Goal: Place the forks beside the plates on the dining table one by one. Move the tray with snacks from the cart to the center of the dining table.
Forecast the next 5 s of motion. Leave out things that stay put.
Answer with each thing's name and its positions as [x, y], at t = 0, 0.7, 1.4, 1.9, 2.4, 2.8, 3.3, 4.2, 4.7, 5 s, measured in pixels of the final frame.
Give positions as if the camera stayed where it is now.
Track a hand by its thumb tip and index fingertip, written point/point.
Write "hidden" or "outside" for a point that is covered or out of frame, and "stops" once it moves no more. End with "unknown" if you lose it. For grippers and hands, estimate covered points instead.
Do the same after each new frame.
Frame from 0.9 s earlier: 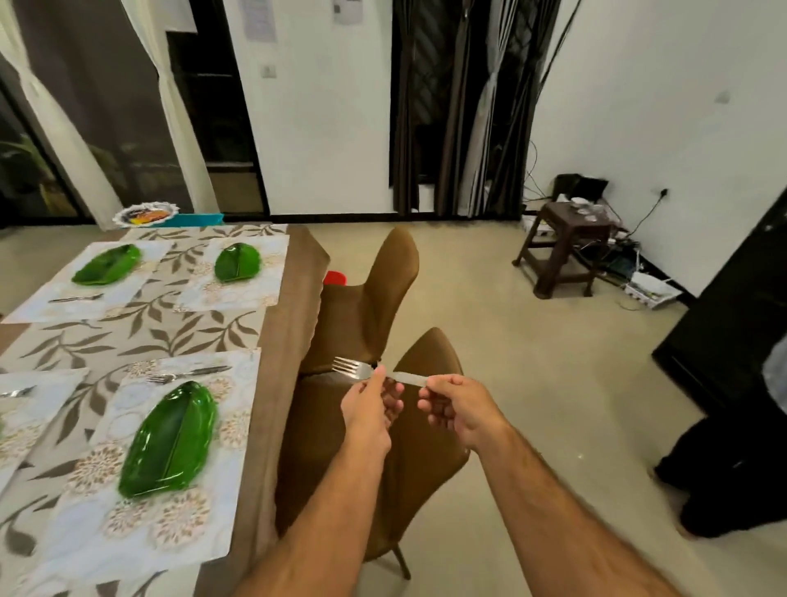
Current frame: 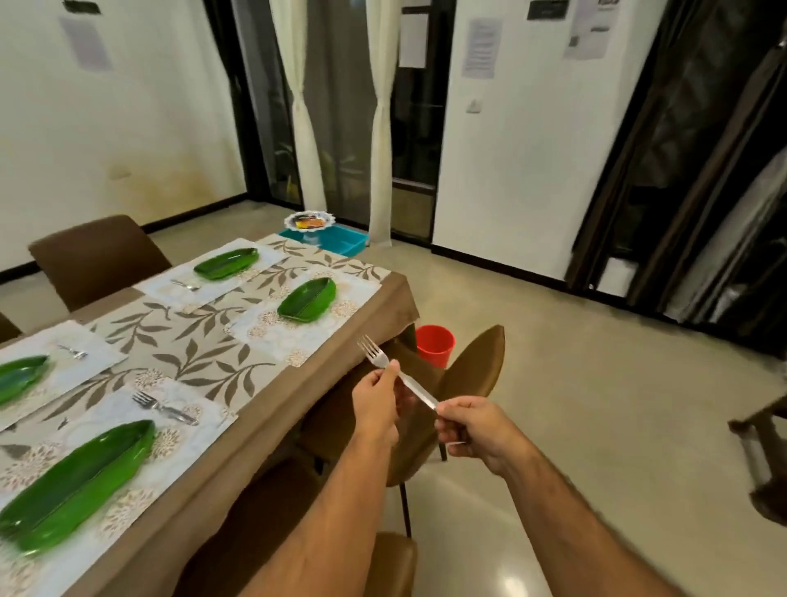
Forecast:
silver fork: [401, 375] [437, 282] [394, 253] [354, 269] [336, 282] stops
ornate silver tray with snack packets: [309, 223] [309, 223] [309, 223] [309, 223] [309, 223] [309, 223] [309, 223] [309, 222] [302, 255] [304, 266]
left hand: [396, 361]/[400, 370] [452, 275]/[455, 276] [419, 244]/[421, 242] [372, 261]/[372, 261] [353, 270]/[351, 270] [363, 239]/[362, 237] [405, 187]/[409, 187] [336, 187]/[335, 188] [316, 218]/[313, 229] [313, 227]/[313, 238]
right hand: [437, 408]/[430, 413] [473, 284]/[469, 290] [423, 251]/[422, 252] [380, 265]/[378, 266] [362, 279]/[363, 279] [367, 236]/[369, 238] [410, 177]/[412, 178] [342, 181]/[343, 178] [310, 207]/[302, 206] [303, 217]/[300, 216]

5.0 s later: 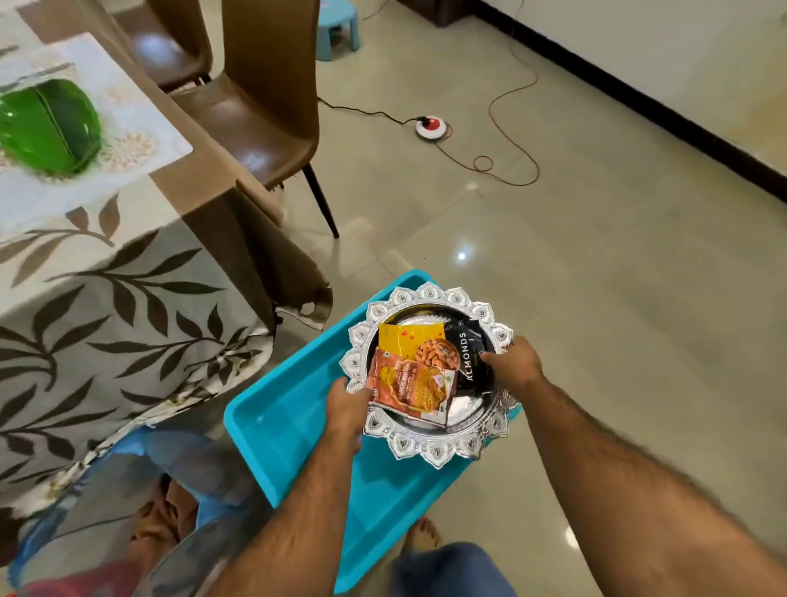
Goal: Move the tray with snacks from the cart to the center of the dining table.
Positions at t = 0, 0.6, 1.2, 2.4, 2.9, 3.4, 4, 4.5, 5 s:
ornate silver tray with snack packets: [429, 373] [332, 340] outside outside outside outside outside outside outside
left hand: [376, 377]/[357, 378] [213, 402]/[205, 397] outside unknown
right hand: [481, 357]/[503, 350] [399, 318]/[405, 309] outside unknown

